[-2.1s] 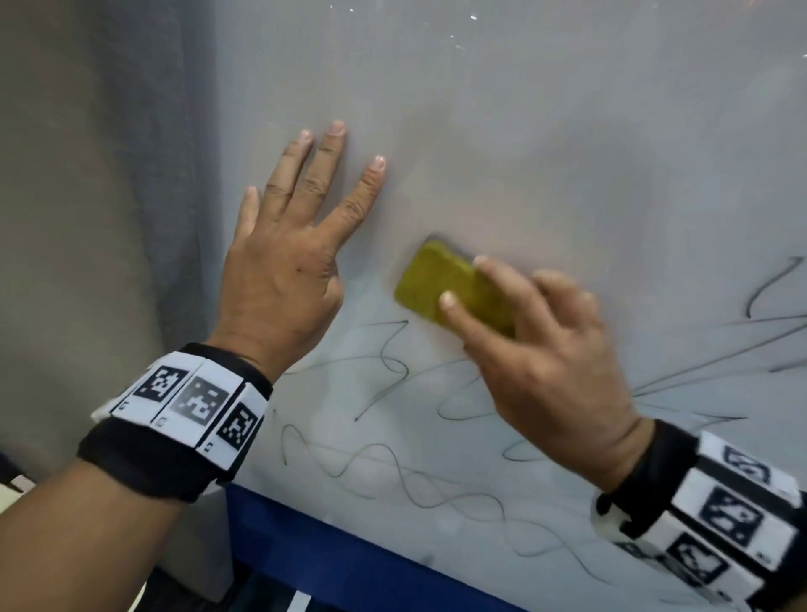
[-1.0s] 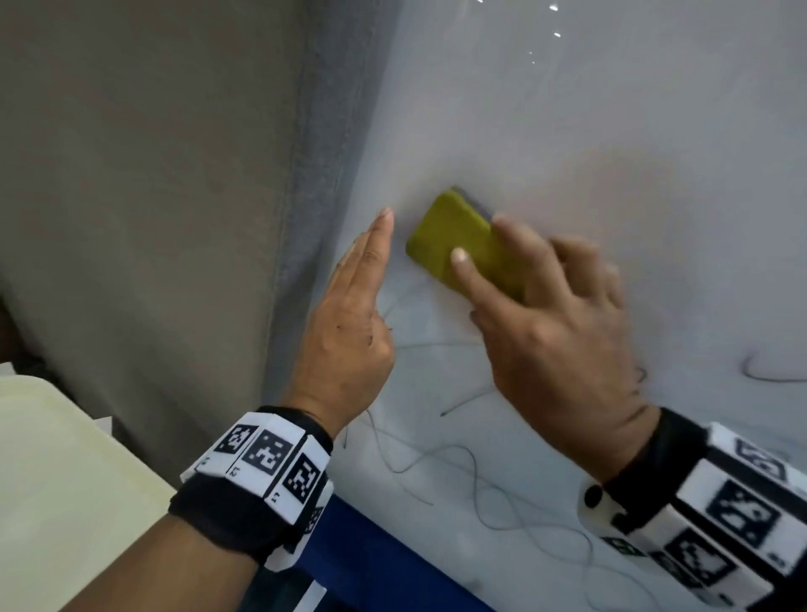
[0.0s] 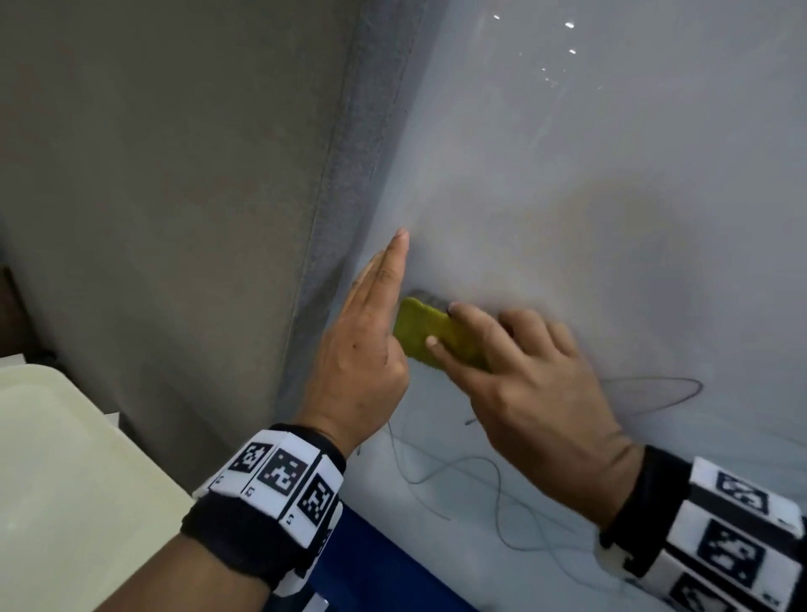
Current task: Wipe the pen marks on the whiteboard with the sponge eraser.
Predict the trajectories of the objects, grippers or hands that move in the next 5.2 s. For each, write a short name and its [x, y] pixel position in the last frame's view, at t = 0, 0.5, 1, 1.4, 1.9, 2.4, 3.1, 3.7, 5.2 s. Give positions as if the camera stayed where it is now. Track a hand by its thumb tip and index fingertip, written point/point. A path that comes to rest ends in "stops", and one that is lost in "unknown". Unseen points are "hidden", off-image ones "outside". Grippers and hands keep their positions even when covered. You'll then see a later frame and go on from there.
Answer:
yellow-green sponge eraser: [445, 337] [420, 337] [422, 318] [449, 332] [559, 294] [477, 390] [430, 361] [367, 456] [444, 494]
left hand: [382, 330]/[398, 232] [355, 373]/[373, 277] [355, 381]/[367, 290] [369, 388]/[387, 290] [386, 384]/[423, 303] [361, 414]/[406, 328] [338, 443]/[358, 363] [314, 463]/[326, 374] [363, 492]/[394, 410]
right hand: [483, 381]/[444, 333] [458, 376]/[421, 332] [446, 359]/[418, 322] [484, 383]/[451, 336] [573, 349]/[552, 304] [512, 429]/[479, 395] [458, 402]/[430, 370] [406, 492]/[381, 470] [480, 521]/[450, 495]

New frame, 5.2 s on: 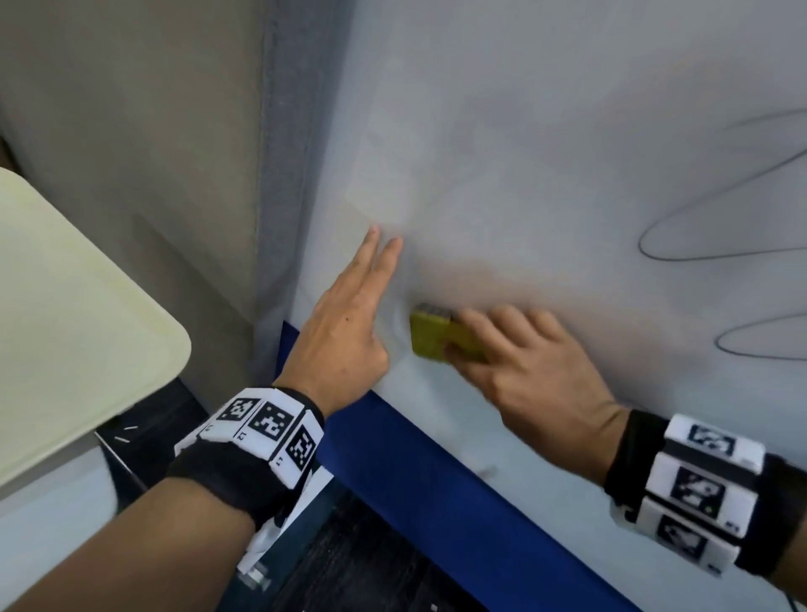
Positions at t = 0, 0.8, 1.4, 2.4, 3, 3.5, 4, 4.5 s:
yellow-green sponge eraser: [451, 337] [524, 307] [644, 164] outside outside [790, 265] [557, 377] [635, 332]
left hand: [360, 327]/[399, 231] [421, 294]/[461, 187] [477, 233]/[538, 111] [599, 157]/[719, 4] [700, 136]/outside [594, 202]/[770, 84] [461, 317]/[547, 243] [493, 295]/[581, 222]
right hand: [490, 363]/[459, 340] [573, 338]/[528, 310] [694, 235]/[656, 163] outside outside [804, 316]/[796, 266] [587, 402]/[555, 373] [665, 370]/[634, 337]

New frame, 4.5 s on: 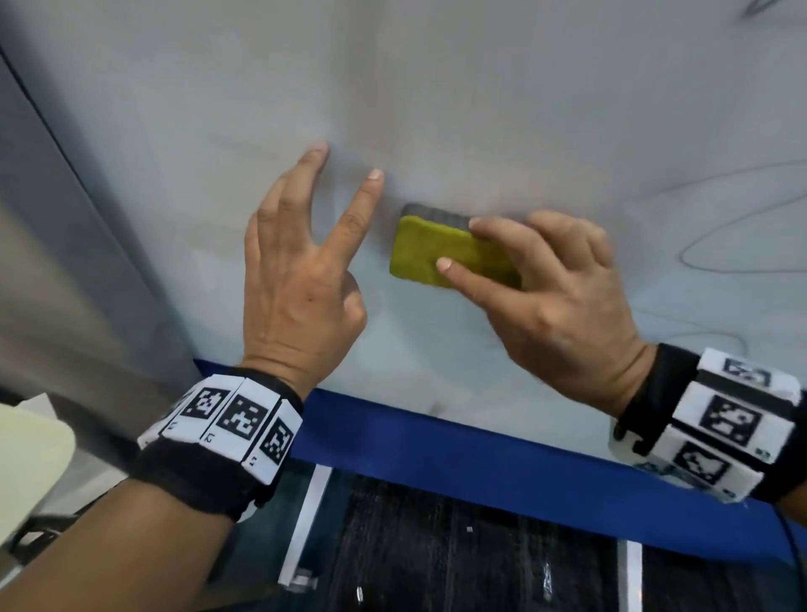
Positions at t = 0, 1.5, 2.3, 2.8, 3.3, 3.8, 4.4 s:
yellow-green sponge eraser: [456, 251] outside outside [773, 66] [717, 121] [647, 209] [535, 303]
right hand: [493, 273]/[455, 256] outside outside outside/[778, 61] [763, 146]/[730, 116] [680, 238]/[648, 216] [573, 317]/[541, 306]

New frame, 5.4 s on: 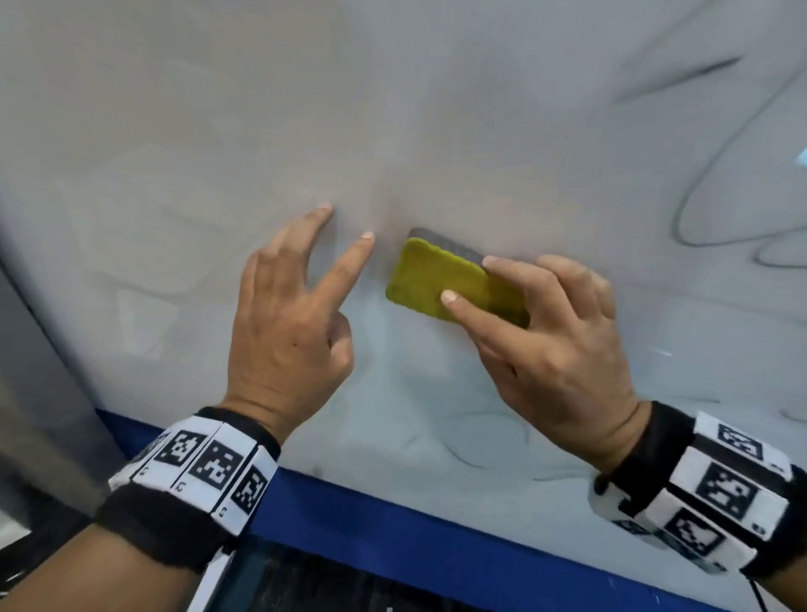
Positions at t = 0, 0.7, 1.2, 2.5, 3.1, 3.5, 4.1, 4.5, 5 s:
yellow-green sponge eraser: [458, 283] [532, 176] outside outside hidden hidden hidden hidden hidden
left hand: [313, 311]/[356, 233] [384, 152]/[440, 59] [496, 15]/outside outside outside unknown
right hand: [486, 313]/[459, 293] [563, 212]/[535, 177] outside unknown

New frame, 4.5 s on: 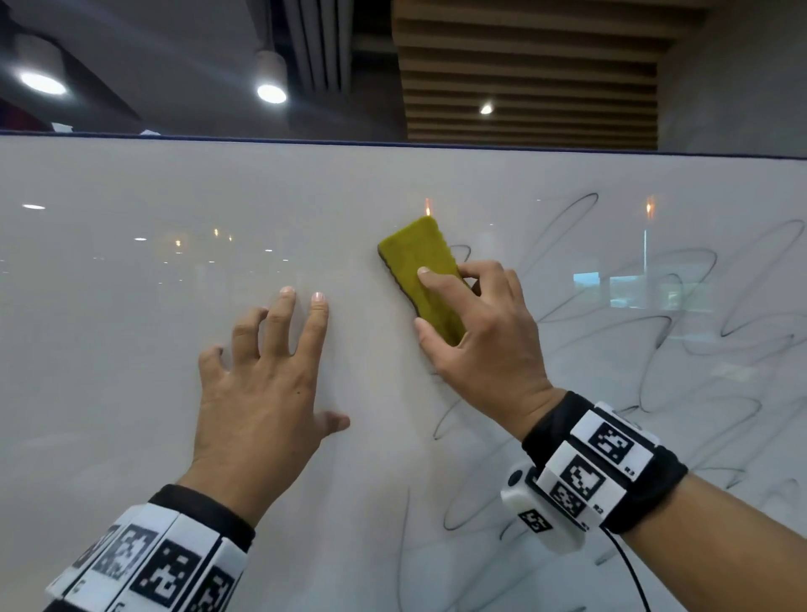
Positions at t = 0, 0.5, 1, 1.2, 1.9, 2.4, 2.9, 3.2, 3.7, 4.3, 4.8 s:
yellow-green sponge eraser: [426, 278] [386, 332] [420, 290] [422, 276] [464, 305] [474, 317] [457, 296] [446, 295] [488, 369] [467, 373] [465, 399]
left hand: [339, 440]/[305, 315] [343, 438]/[306, 314] [447, 280]/[397, 271] [439, 294]/[384, 238] [456, 342]/[444, 280] [467, 351]/[457, 287] [454, 334]/[439, 271] [445, 334]/[426, 274] [477, 394]/[473, 335] [462, 401]/[445, 345] [461, 426]/[455, 367]
right hand: [421, 321]/[426, 275] [405, 371]/[393, 328] [442, 338]/[419, 316] [485, 357]/[435, 345] [541, 212]/[559, 144] [527, 270]/[539, 196] [532, 269]/[540, 193] [561, 294]/[548, 201] [555, 293]/[548, 198] [547, 339]/[535, 268] [552, 400]/[531, 340]

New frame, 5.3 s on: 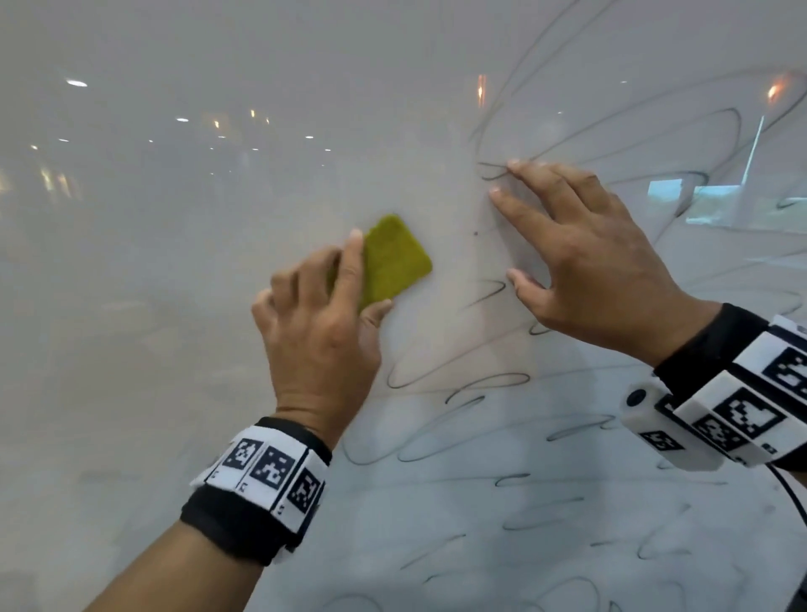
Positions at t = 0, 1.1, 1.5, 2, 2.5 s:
yellow-green sponge eraser: [378, 266] [403, 409] [393, 430] [361, 457] [368, 514]
left hand: [381, 300]/[349, 240] [400, 430]/[383, 386] [389, 453]/[372, 411] [357, 472]/[346, 432] [374, 514]/[378, 479]
right hand: [517, 275]/[506, 194] [463, 343]/[454, 288] [450, 361]/[444, 309] [430, 443]/[417, 383] [434, 478]/[415, 424]

